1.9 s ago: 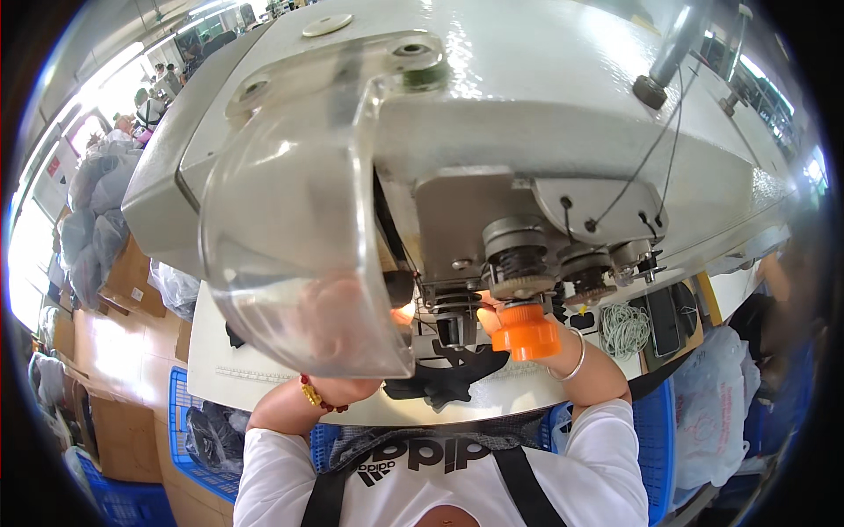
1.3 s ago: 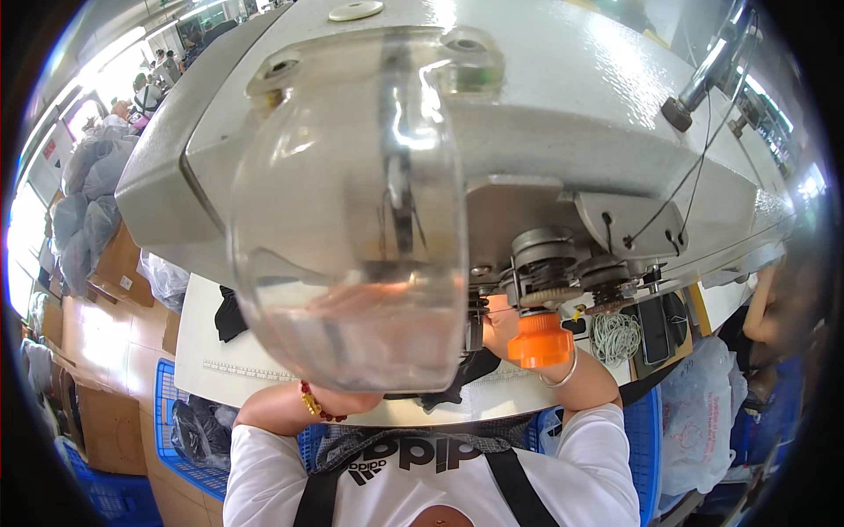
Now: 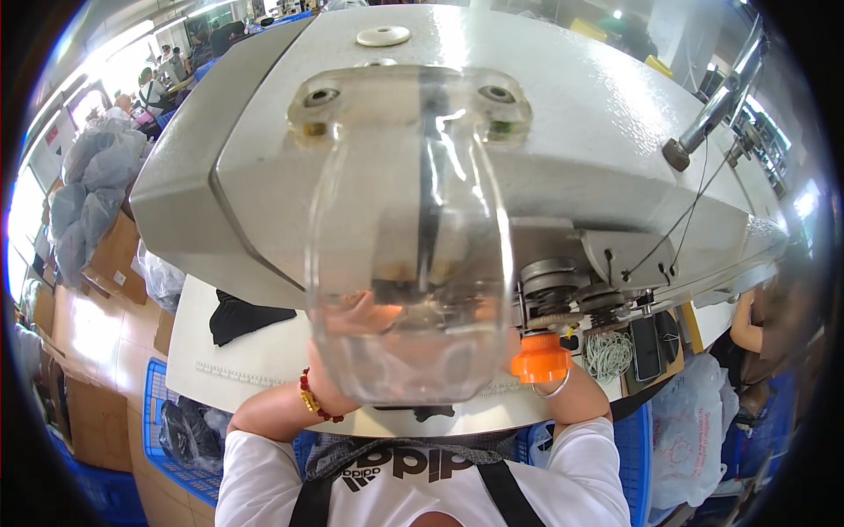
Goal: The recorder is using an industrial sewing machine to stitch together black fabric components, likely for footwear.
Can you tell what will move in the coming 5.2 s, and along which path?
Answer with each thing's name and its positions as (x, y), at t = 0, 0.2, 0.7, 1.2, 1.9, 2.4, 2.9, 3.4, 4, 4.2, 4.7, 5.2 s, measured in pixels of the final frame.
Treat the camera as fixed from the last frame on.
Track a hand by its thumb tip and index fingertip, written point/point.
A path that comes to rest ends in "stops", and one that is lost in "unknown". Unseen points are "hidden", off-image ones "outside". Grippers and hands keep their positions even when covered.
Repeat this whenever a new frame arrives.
black curved fabric piece: hidden hidden (439, 368) (431, 352) (423, 342) stops
left hand: (384, 346)/(385, 339) (381, 346)/(379, 343) (384, 343)/(393, 320) (387, 333)/(394, 325) (387, 303)/(371, 273) (400, 288)/(381, 263) (378, 294)/(358, 277) (364, 280)/(358, 273) (359, 274)/(355, 268) (359, 282)/(354, 273) (388, 301)/(388, 301) (431, 357)/(441, 357)
right hand: (458, 342)/(452, 320) (455, 340)/(447, 317) (464, 323)/(472, 324) (462, 337)/(453, 309) (766, 275)/(766, 262) (782, 206)/(771, 203) (798, 281)/(796, 261) (417, 281)/(421, 275) (412, 272)/(412, 264) (433, 285)/(440, 279) (449, 312)/(453, 311) (483, 373)/(489, 386)

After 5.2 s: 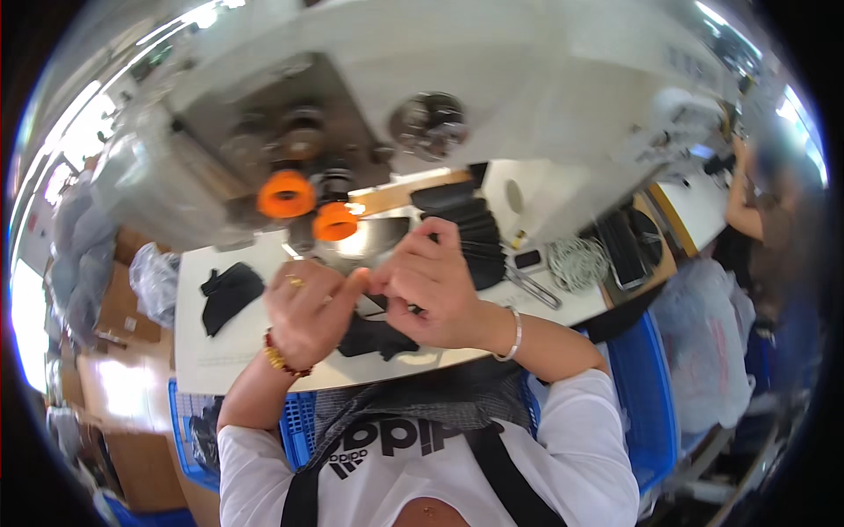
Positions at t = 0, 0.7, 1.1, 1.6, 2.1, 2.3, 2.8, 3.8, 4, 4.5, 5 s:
metal thread snips: (533, 287) (533, 285) (447, 281) (423, 254) (383, 268) (404, 258) (395, 238) (361, 244) (359, 247) (369, 241) (359, 240)
left hand: (348, 281)/(354, 277) (337, 262)/(331, 259) (336, 272)/(338, 255) (330, 264)/(329, 251) (331, 266)/(330, 253) (326, 269)/(326, 257) (321, 272)/(315, 264) (311, 246)/(312, 243) stops
right hand: (401, 288)/(401, 296) (543, 293)/(545, 291) (416, 288)/(418, 265) (404, 269)/(413, 246) (377, 275)/(386, 254) (391, 258)/(385, 239) (372, 247)/(362, 233) (364, 220)/(354, 217) (364, 220)/(351, 218) (375, 217)/(361, 213) (364, 214)/(357, 215)

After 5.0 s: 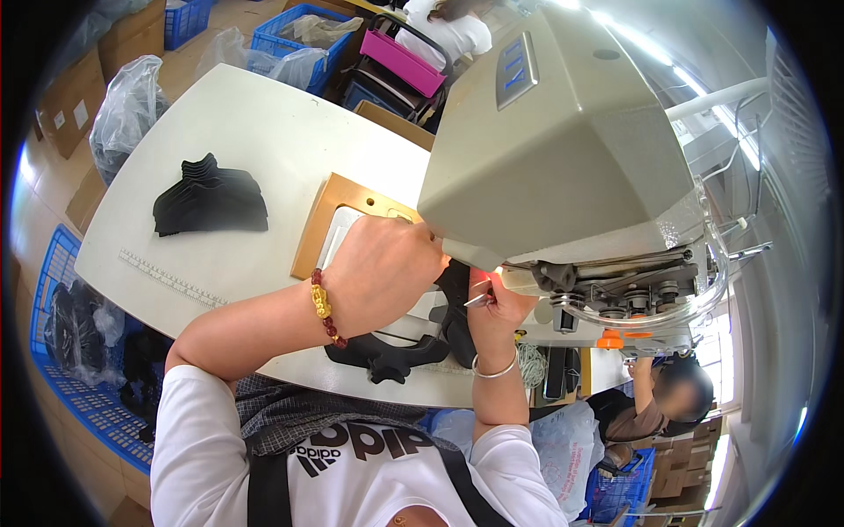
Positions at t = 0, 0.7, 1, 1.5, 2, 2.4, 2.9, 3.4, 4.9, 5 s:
black curved fabric piece: (459, 317) (459, 317) (459, 317) (459, 317) (459, 317) (459, 317) (438, 330) (443, 337) stops
metal thread snips: (483, 294) (480, 292) (477, 293) (510, 368) (497, 367) (517, 366) (558, 364) stops
left hand: (415, 262)/(413, 254) (418, 263)/(415, 259) (426, 262)/(423, 258) (414, 275)/(420, 270) (417, 247)/(422, 242) (382, 258)/(395, 248) (374, 287)/(394, 276) (405, 299)/(420, 294) stops
right hand: (477, 264)/(478, 264) (475, 261)/(476, 264) (471, 263)/(472, 260) (492, 336)/(500, 332) (490, 375)/(502, 364) (499, 353)/(512, 343) (468, 305)/(470, 295) (453, 302)/(442, 286) (462, 295)/(448, 270) (461, 296)/(446, 272)

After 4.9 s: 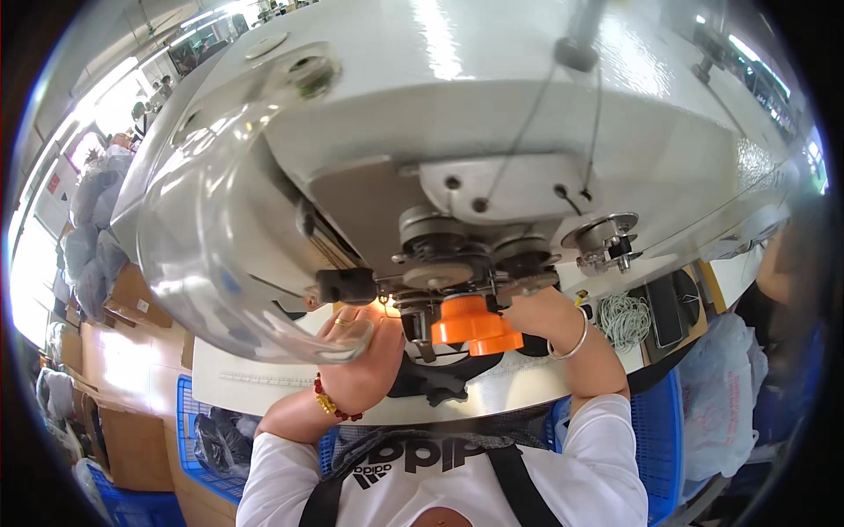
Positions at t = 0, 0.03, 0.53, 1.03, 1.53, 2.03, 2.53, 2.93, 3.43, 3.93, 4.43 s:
black curved fabric piece: (419, 356) (422, 356) (417, 351) (412, 345) (407, 339) (408, 355) (428, 356) (416, 352) (400, 346) (418, 352) hidden
left hand: (392, 334)/(389, 324) (394, 332)/(391, 324) (398, 326)/(404, 318) (392, 331)/(398, 323) (388, 332)/(386, 319) (383, 331)/(384, 325) (389, 331)/(386, 322) (384, 326)/(377, 316) (370, 333)/(374, 326) (384, 339)/(392, 328) (375, 327)/(379, 315)
right hand: (464, 296)/(435, 280) (465, 296)/(437, 281) (478, 307)/(473, 303) (467, 332)/(446, 316) (442, 342)/(442, 337) (451, 329)/(433, 304) (453, 350)/(446, 335) (435, 342)/(447, 330) (442, 334)/(433, 319) (431, 359)/(425, 330) (433, 340)/(424, 319)

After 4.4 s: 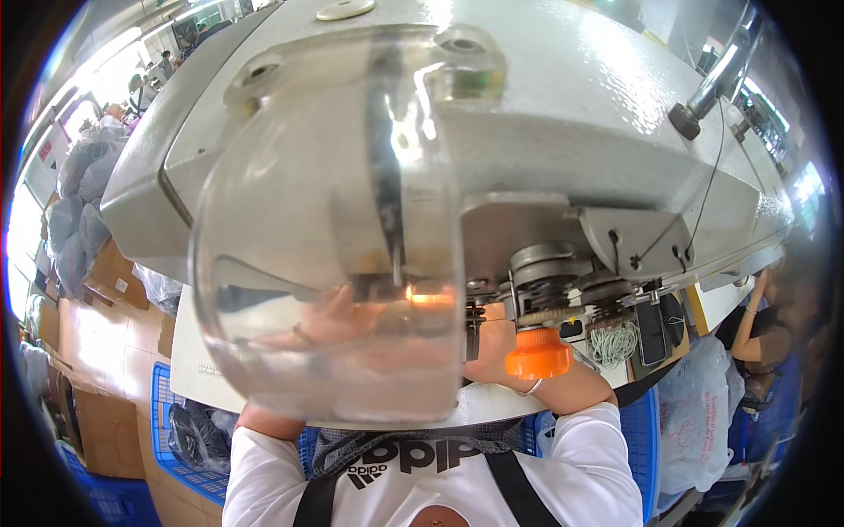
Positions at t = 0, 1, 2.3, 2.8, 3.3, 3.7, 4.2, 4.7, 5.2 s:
black curved fabric piece: hidden hidden hidden hidden hidden hidden hidden (297, 352) (304, 379)
metal thread snips: hidden hidden hidden hidden hidden hidden (572, 351) (554, 368) (331, 416)
left hand: (374, 333)/(379, 321) (377, 342)/(402, 336) (382, 322)/(387, 322) (373, 316)/(376, 307) (377, 313)/(370, 308) (331, 277)/(327, 260) (295, 237)/(301, 214) (271, 375)/(263, 385) (271, 403)/(270, 405)
right hand: (433, 349)/(425, 328) (444, 334)/(429, 317) (435, 344)/(431, 323) (438, 336)/(432, 324) (443, 324)/(438, 314) (529, 338)/(534, 323) (576, 361)/(578, 356) (564, 363)/(560, 350) (358, 405)/(357, 387)

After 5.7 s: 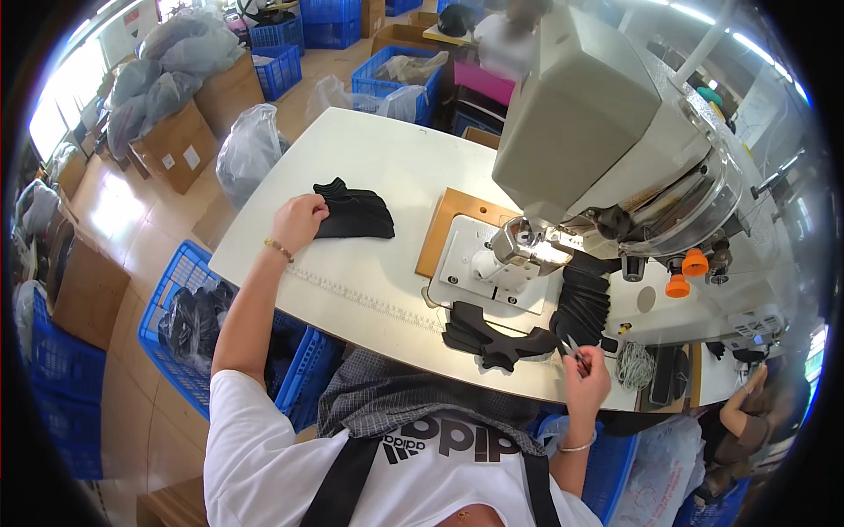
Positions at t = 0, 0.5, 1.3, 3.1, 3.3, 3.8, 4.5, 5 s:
black curved fabric piece: (353, 217) (346, 215) (348, 200) (392, 200) stops
metal thread snips: (576, 354) (599, 370) (605, 357) (613, 377) hidden hidden hidden hidden
black oval fabric piece: (572, 332) (572, 332) (572, 332) (572, 332) (581, 324) (558, 282) hidden hidden
black curved fabric piece: (497, 344) (497, 344) (497, 344) (497, 344) (497, 344) (498, 346) (546, 317) hidden
left hand: (324, 210)/(321, 210) (331, 244)/(318, 226) (334, 228)/(330, 213) (217, 509)/(241, 479) (464, 342)/(475, 333) (464, 334)/(474, 324) (508, 265)/(518, 260) (486, 266)/(501, 258)
right hand: (568, 358)/(580, 355) (590, 367)/(601, 368) (598, 364)/(610, 364) (578, 337)/(586, 335) (594, 325)/(598, 323) (561, 285)/(557, 271) (558, 292)/(552, 275) (551, 302)/(549, 277)

